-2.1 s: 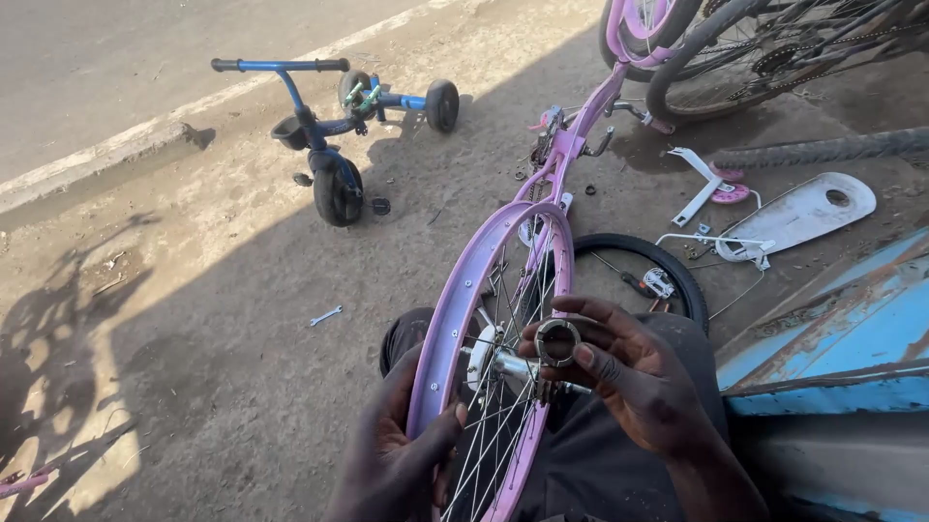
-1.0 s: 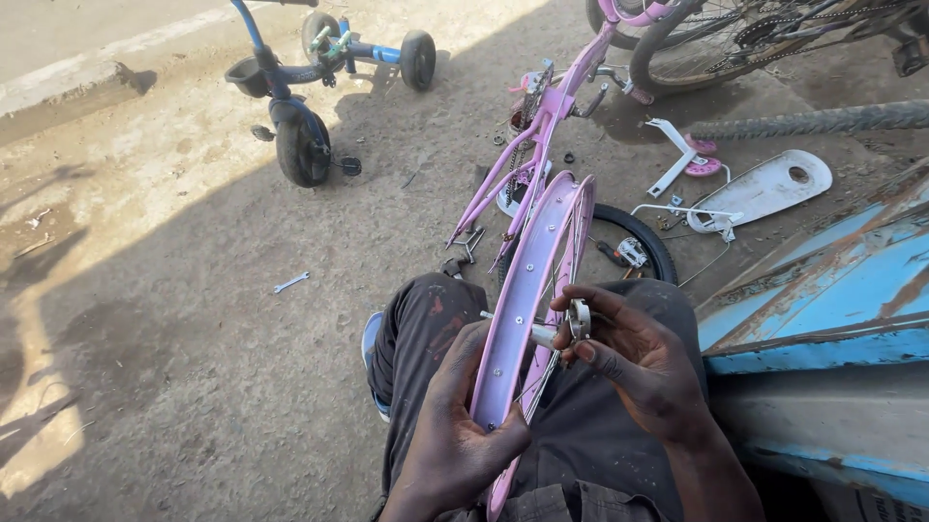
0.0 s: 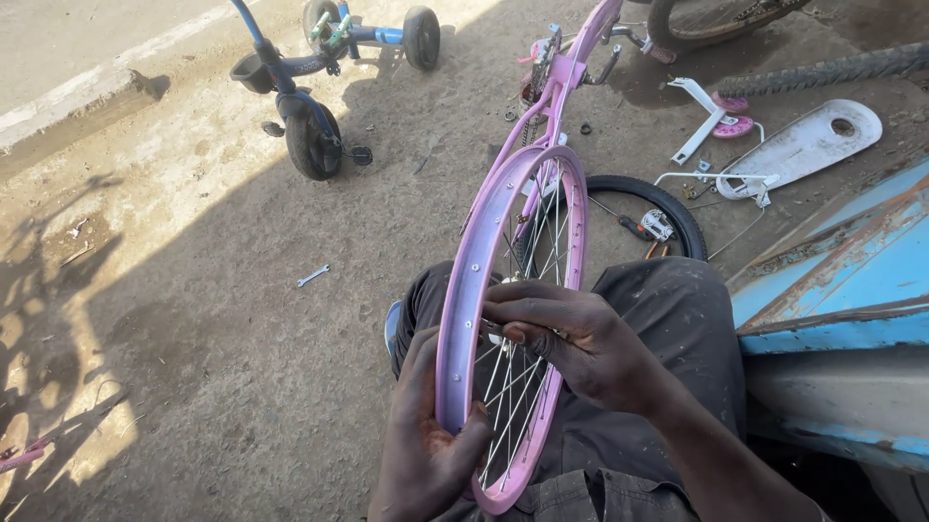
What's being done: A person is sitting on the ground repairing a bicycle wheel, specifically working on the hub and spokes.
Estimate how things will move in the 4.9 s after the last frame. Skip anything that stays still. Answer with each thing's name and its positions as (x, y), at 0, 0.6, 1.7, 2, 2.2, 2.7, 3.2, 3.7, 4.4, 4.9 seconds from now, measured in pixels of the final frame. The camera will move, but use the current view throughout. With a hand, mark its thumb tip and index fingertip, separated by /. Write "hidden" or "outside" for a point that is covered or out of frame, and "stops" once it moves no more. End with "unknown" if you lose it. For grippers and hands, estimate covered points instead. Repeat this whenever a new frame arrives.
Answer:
pink spoked bicycle wheel: (512, 328) (524, 320) (549, 332) (553, 332) (551, 336) (558, 336) (587, 337) (591, 335) (573, 322) (495, 318)
round metal spoke wrench: (491, 329) (551, 357) hidden hidden hidden hidden hidden hidden hidden (453, 294)
left hand: (482, 421)/(472, 325) (517, 439)/(498, 351) (515, 386)/(530, 368) (554, 436)/(537, 368) (560, 453)/(537, 367) (560, 475)/(547, 368) (599, 461)/(556, 366) (599, 437)/(585, 369) (575, 406)/(558, 348) (436, 385)/(418, 281)
right hand: (511, 338)/(480, 313) (498, 368)/(499, 317) (523, 370)/(548, 319) (554, 395)/(569, 337) (544, 391)/(574, 352) (557, 394)/(601, 385) (555, 373)/(564, 341) (578, 400)/(618, 377) (558, 364)/(584, 347) (452, 321)/(462, 305)

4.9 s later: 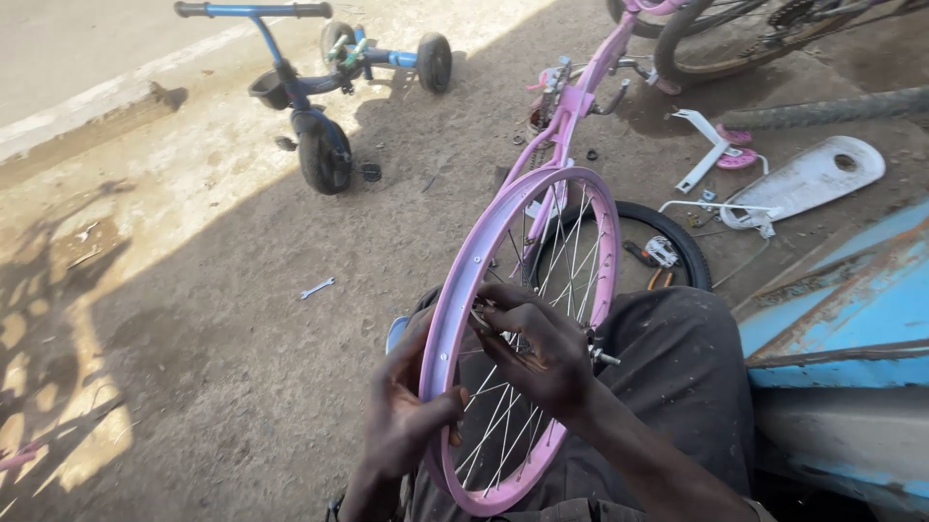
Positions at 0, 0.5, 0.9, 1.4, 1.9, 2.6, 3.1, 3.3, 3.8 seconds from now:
pink spoked bicycle wheel: (521, 339) (496, 333) (503, 338) (489, 328) (481, 318) (468, 322) (459, 335) (465, 334) (468, 335)
round metal spoke wrench: (480, 315) (416, 328) (445, 347) (454, 367) (421, 415) (414, 390) (389, 373) (396, 370) (422, 368)
left hand: (463, 405)/(444, 300) (407, 404)/(389, 320) (425, 414)/(420, 343) (403, 405)/(384, 308) (380, 435)/(376, 379) (412, 454)/(379, 378) (410, 443)/(377, 361) (417, 440)/(380, 362) (435, 432)/(395, 346)
right hand: (478, 341)/(490, 325) (418, 350)/(429, 346) (449, 357)/(443, 334) (453, 351)/(438, 353) (421, 404)/(406, 399) (425, 390)/(396, 372) (402, 373)/(386, 361) (412, 373)/(388, 360) (446, 382)/(417, 350)

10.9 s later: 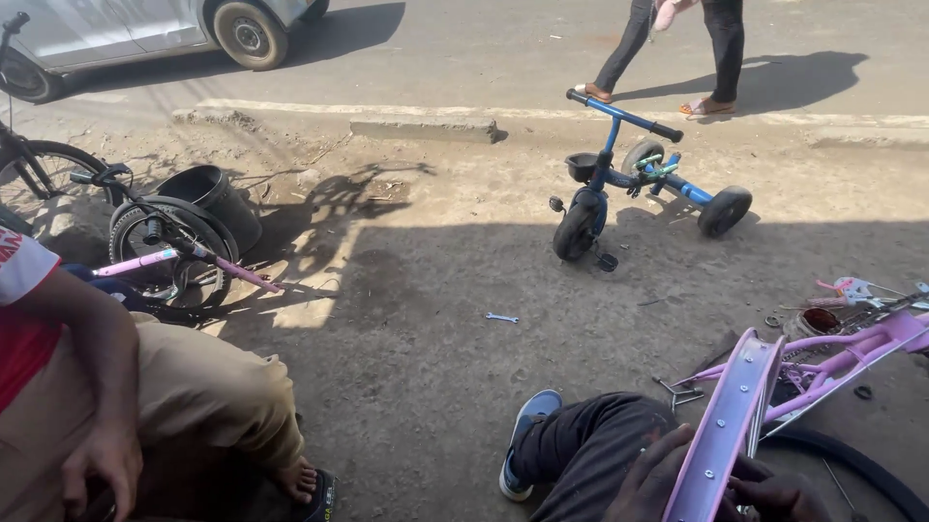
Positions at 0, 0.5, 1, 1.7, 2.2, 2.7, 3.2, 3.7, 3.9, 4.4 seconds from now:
pink spoked bicycle wheel: hidden hidden (733, 465) (743, 465) (741, 462) (747, 457) (744, 454) (757, 487) (799, 491) outside
round metal spoke wrench: hidden hidden (734, 468) (708, 426) (727, 423) (771, 511) (772, 517) outside outside outside

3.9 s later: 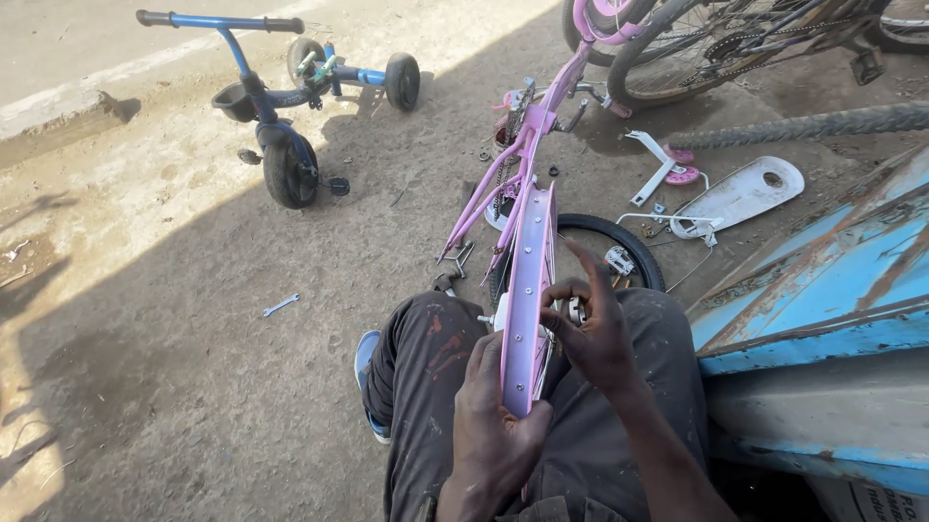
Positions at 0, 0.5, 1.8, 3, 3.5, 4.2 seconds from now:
pink spoked bicycle wheel: (527, 307) (588, 292) (567, 291) (588, 293) (472, 301) (455, 316)
round metal spoke wrench: (576, 309) (623, 274) hidden (629, 313) (466, 309) (414, 324)
left hand: (531, 409)/(525, 332) (610, 395)/(593, 301) (575, 281)/(584, 264) (578, 342)/(581, 293) (326, 335)/(361, 302) (297, 362)/(328, 325)
right hand: (534, 319)/(561, 253) (602, 272)/(596, 238) (595, 234)/(582, 230) (594, 302)/(590, 285) (431, 302)/(418, 278) (383, 312)/(370, 306)

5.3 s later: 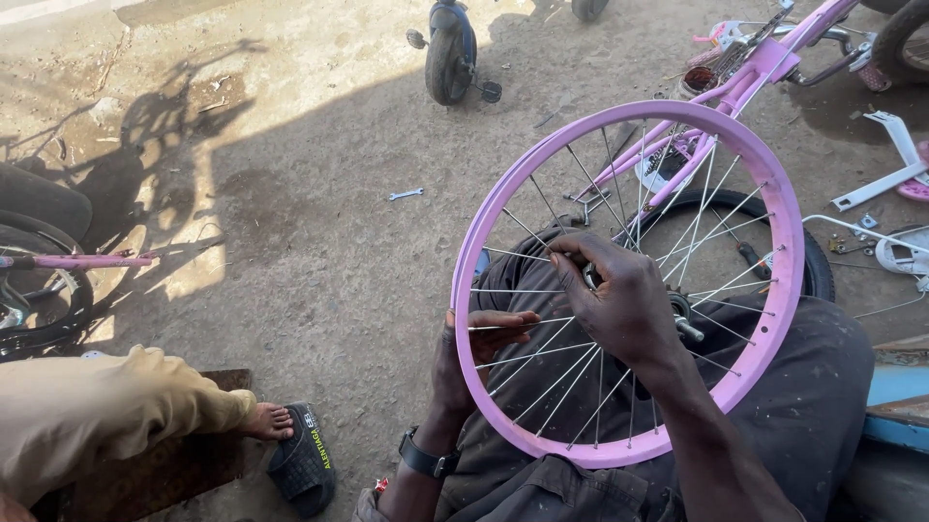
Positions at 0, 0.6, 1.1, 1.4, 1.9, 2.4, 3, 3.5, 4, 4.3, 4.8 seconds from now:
pink spoked bicycle wheel: (629, 284) (738, 321) (862, 388) (781, 394) (744, 365) (695, 323) (635, 287) (579, 342) (596, 321) (595, 317) (592, 312)
round metal spoke wrench: (592, 277) (776, 426) (918, 462) (863, 414) (797, 355) (750, 314) (680, 332) (646, 292) (574, 247) (558, 250) (517, 246)
left hand: (439, 313)/(520, 321) (616, 411)/(664, 396) (796, 496)/(765, 515) (756, 462)/(769, 451) (715, 424)/(723, 398) (661, 428)/(672, 368) (598, 426)/(598, 349) (483, 302)/(512, 253) (487, 285)/(510, 238) (480, 290)/(504, 244) (470, 292)/(483, 245)
right hand: (556, 258)/(544, 256) (703, 366)/(724, 341) (794, 429)/(817, 404) (766, 384)/(750, 319) (764, 336)/(733, 307) (705, 312)/(696, 291) (572, 291)/(578, 279) (601, 308)/(598, 285) (556, 272)/(558, 219) (561, 254)/(553, 208) (517, 266)/(515, 233)

